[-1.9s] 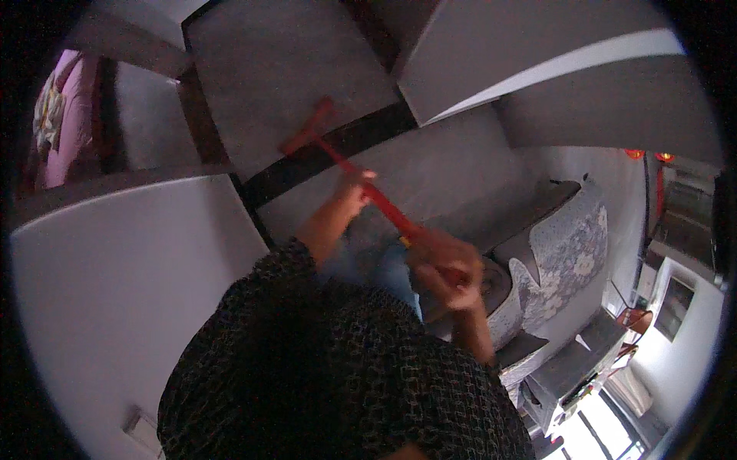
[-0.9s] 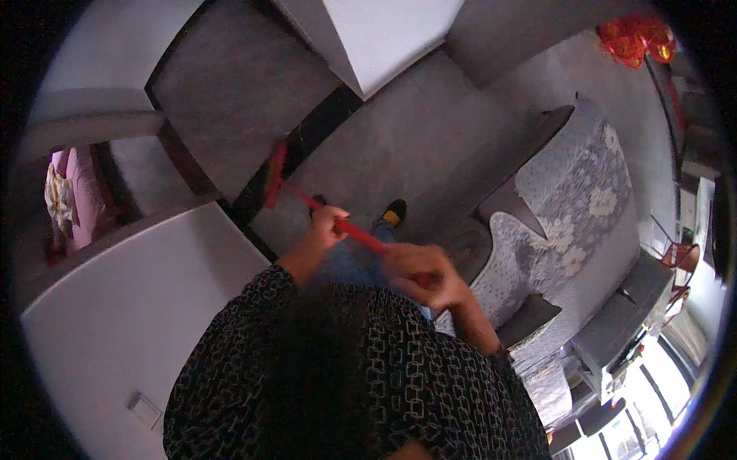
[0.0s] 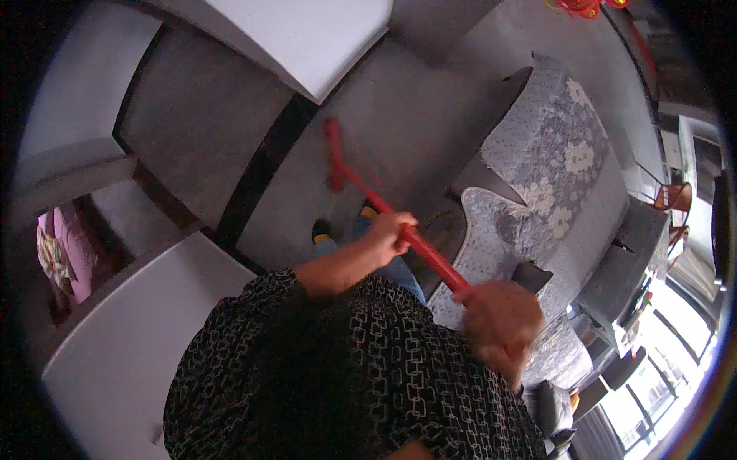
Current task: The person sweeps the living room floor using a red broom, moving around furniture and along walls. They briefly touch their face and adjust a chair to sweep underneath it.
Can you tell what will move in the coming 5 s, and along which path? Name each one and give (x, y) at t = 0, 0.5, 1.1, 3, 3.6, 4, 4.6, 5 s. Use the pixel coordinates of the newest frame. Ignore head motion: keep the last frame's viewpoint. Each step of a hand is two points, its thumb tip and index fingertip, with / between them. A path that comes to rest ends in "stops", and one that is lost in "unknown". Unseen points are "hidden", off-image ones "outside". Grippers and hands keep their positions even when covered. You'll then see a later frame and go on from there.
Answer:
red broom: (374, 199) (459, 164) (422, 110) (579, 108) (611, 79) (604, 65) (592, 40) (623, 42)
left hand: (414, 218)/(407, 225) (478, 188)/(469, 191) (446, 147)/(440, 149) (556, 138)/(553, 138) (585, 114)/(582, 113) (580, 97)/(578, 95) (577, 78)/(574, 76) (605, 66)/(603, 65)
right hand: (483, 369)/(493, 341) (519, 295)/(518, 295) (558, 209)/(540, 224) (660, 163)/(655, 173) (669, 177)/(668, 185) (656, 96)/(659, 111) (667, 87)/(661, 94) (677, 84)/(673, 93)

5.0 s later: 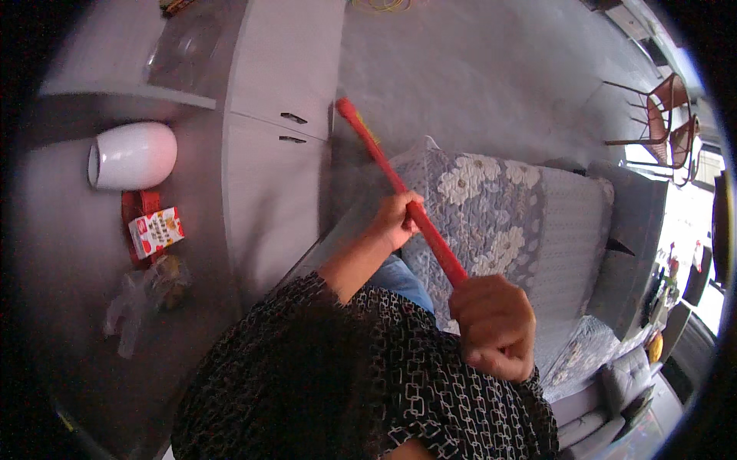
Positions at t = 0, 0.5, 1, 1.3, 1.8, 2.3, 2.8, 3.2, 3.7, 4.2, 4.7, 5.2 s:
red broom: (391, 176) (437, 131) (419, 97) (433, 76) (445, 115) (482, 82) (431, 47) outside outside outside (549, 10) (565, 44)
left hand: (419, 199)/(413, 204) (442, 156)/(439, 163) (393, 123)/(389, 130) (394, 109)/(390, 117) (406, 137)/(401, 143) (464, 116)/(454, 119) (443, 95)/(437, 96) (480, 32)/(472, 34) (485, 34)/(479, 35) (470, 29)/(464, 28) (540, 52)/(534, 50) (545, 87)/(542, 86)
right hand: (476, 355)/(487, 340) (498, 273)/(513, 270) (471, 128)/(475, 159) (470, 135)/(477, 160) (495, 153)/(494, 174) (564, 231)/(555, 242) (532, 77)/(531, 96) outside outside outside/(575, 3) (617, 18)/(626, 37) (643, 62)/(648, 80)

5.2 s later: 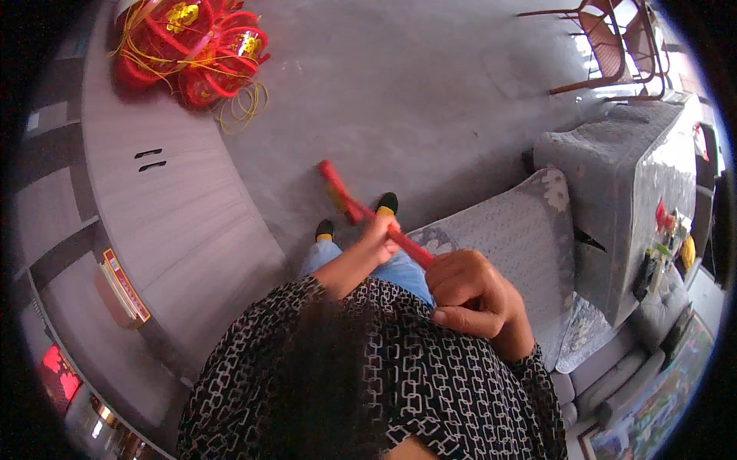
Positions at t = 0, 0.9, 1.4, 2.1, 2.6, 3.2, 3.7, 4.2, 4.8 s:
red broom: (368, 215) (228, 150) (231, 64) (258, 69) outside outside outside (495, 74) (475, 118)
left hand: (395, 220)/(390, 226) (274, 158)/(271, 165) (303, 72)/(297, 79) (324, 92)/(318, 97) (337, 29)/(328, 33) outside (367, 10)/(358, 8) (463, 152)/(454, 148) (433, 173)/(428, 166)
right hand: (444, 317)/(475, 306) (252, 158)/(283, 158) (180, 101)/(197, 93) (278, 34)/(295, 46) outside outside outside (406, 115)/(403, 181) (496, 180)/(461, 199)

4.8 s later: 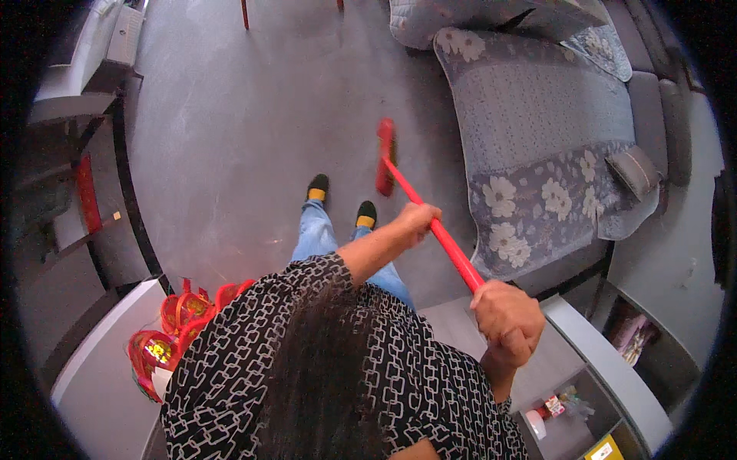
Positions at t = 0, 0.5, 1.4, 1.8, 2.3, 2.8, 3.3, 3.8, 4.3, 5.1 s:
red broom: (411, 193) (347, 117) (309, 69) (430, 61) outside outside outside outside (243, 65) outside
left hand: (440, 217)/(432, 219) (410, 157)/(403, 164) (364, 120)/(359, 122) (450, 101)/(445, 103) (402, 29)/(399, 37) (380, 4)/(378, 6) outside outside (282, 84)/(287, 84) outside
right hand: (503, 328)/(499, 336) (491, 322)/(493, 326) (387, 255)/(429, 239) (410, 83)/(435, 95) outside/(543, 21) outside unknown

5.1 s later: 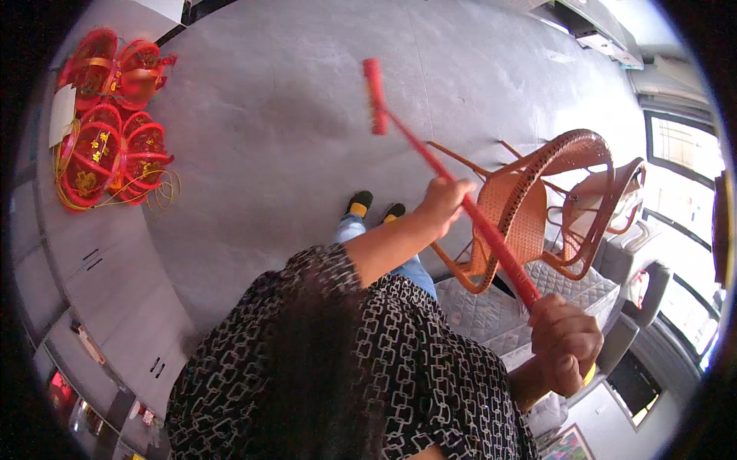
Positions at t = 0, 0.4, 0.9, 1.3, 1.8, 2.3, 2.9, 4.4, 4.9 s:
red broom: (433, 162) (343, 197) (500, 103) (355, 68) (331, 45) outside (182, 62) (151, 18) outside
left hand: (472, 184)/(464, 192) (363, 206)/(356, 210) (507, 130)/(500, 136) (386, 99)/(382, 108) (380, 78)/(373, 82) (452, 29)/(445, 33) (220, 71)/(218, 77) (181, 27)/(182, 26) outside
right hand: (561, 373)/(550, 357) (451, 237)/(468, 245) (584, 223)/(599, 214) (523, 127)/(524, 123) (446, 36)/(453, 41) outside (229, 8)/(235, 9) outside unknown

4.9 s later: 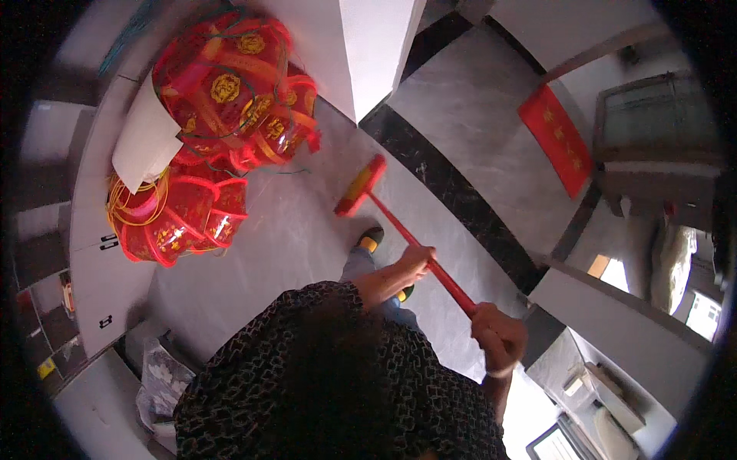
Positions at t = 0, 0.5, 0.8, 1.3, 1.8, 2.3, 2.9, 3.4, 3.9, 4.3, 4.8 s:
red broom: (403, 231) (369, 176) (420, 229) (423, 186) (484, 289) (426, 254) (478, 381) (421, 330) (488, 392) (502, 276) (508, 218)
left hand: (435, 257)/(426, 262) (389, 200)/(377, 203) (426, 258)/(418, 259) (419, 211)/(414, 214) (461, 303)/(455, 300) (408, 255)/(402, 255) (462, 389)/(457, 387) (403, 324)/(398, 324) (470, 395)/(464, 393) (477, 287)/(472, 289) (473, 229)/(469, 227)
right hand: (484, 333)/(481, 339) (444, 269)/(446, 276) (486, 325)/(472, 336) (460, 289)/(452, 296) (495, 392)/(486, 397) (438, 359)/(439, 361) outside (417, 421)/(421, 424) outside (502, 384)/(503, 382) (532, 299)/(531, 307)

